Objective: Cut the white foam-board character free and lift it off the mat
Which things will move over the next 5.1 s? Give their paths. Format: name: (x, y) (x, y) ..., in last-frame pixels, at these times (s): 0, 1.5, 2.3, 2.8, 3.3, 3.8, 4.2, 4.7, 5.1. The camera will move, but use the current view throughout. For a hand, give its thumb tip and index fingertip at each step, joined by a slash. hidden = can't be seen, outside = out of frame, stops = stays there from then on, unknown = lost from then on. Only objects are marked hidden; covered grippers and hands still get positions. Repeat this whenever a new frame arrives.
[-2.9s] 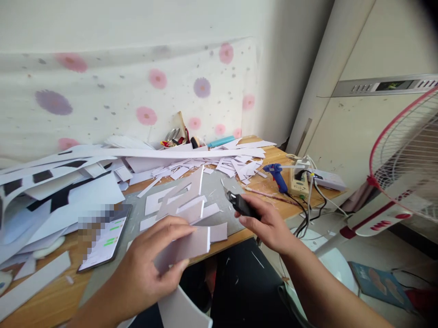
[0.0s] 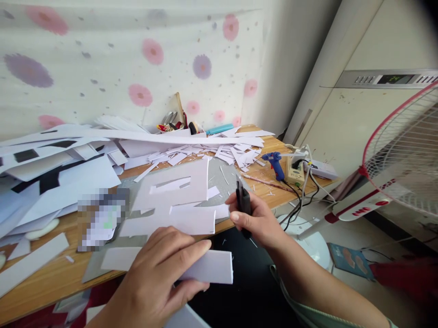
white foam-board character: (178, 221) hidden (155, 193) (185, 186) (183, 197) stops
black utility knife: (244, 204) (246, 181) stops
right hand: (229, 214)/(227, 207) (205, 221)/(203, 213) (225, 206)/(219, 195) (224, 206)/(222, 198) (227, 207)/(228, 199) (223, 212)/(223, 202) stops

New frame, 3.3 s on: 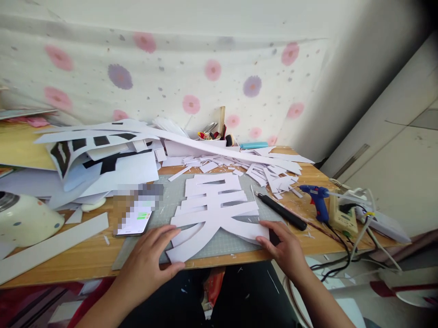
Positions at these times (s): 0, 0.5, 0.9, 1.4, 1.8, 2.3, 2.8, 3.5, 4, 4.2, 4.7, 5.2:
left hand: (178, 257)/(179, 232) (180, 247)/(179, 229) (180, 242)/(177, 230) (178, 242)/(179, 229) (178, 241)/(178, 230) (179, 241)/(176, 230) (176, 242)/(173, 231) (177, 242)/(180, 227) (177, 243)/(182, 235) (175, 244)/(180, 234) (176, 245)/(181, 235) (181, 246)/(180, 237)
right hand: (258, 234)/(258, 224) (251, 238)/(251, 225) (251, 237)/(251, 223) (249, 236)/(250, 222) (249, 236)/(250, 222) (252, 238)/(251, 224) (251, 240)/(250, 228) (253, 237)/(252, 221) (253, 240)/(248, 223) (253, 240)/(245, 225) (254, 234)/(250, 228) (253, 235)/(246, 222)

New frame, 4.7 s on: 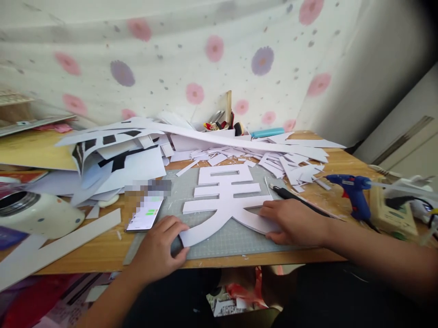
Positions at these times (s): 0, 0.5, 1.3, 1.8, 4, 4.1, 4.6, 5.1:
white foam-board character: (227, 201) (224, 201) (222, 201) (218, 201) (283, 142) (285, 143) (246, 162) (186, 164)
left hand: (184, 242)/(189, 232) (189, 243)/(189, 234) (187, 243)/(189, 236) (187, 248)/(189, 239) (201, 193)/(202, 179) (210, 201)/(210, 186) (232, 225)/(231, 198) (220, 207)/(217, 194)
right hand: (270, 233)/(265, 226) (269, 234)/(260, 219) (271, 236)/(258, 217) (270, 230)/(265, 222) (243, 238)/(234, 196) (240, 237)/(231, 197) (219, 242)/(219, 215) (214, 225)/(210, 201)

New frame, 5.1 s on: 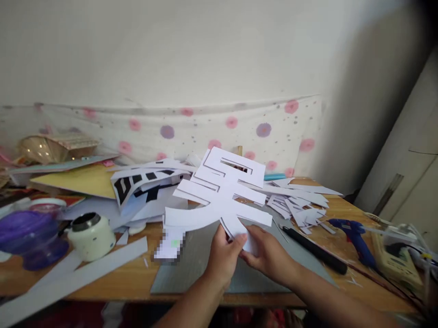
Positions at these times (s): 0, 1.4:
white foam-board character: (224, 198) (160, 175)
left hand: (246, 233)/(241, 224) (166, 232)/(168, 232)
right hand: (239, 252)/(234, 231) (263, 265)/(252, 254)

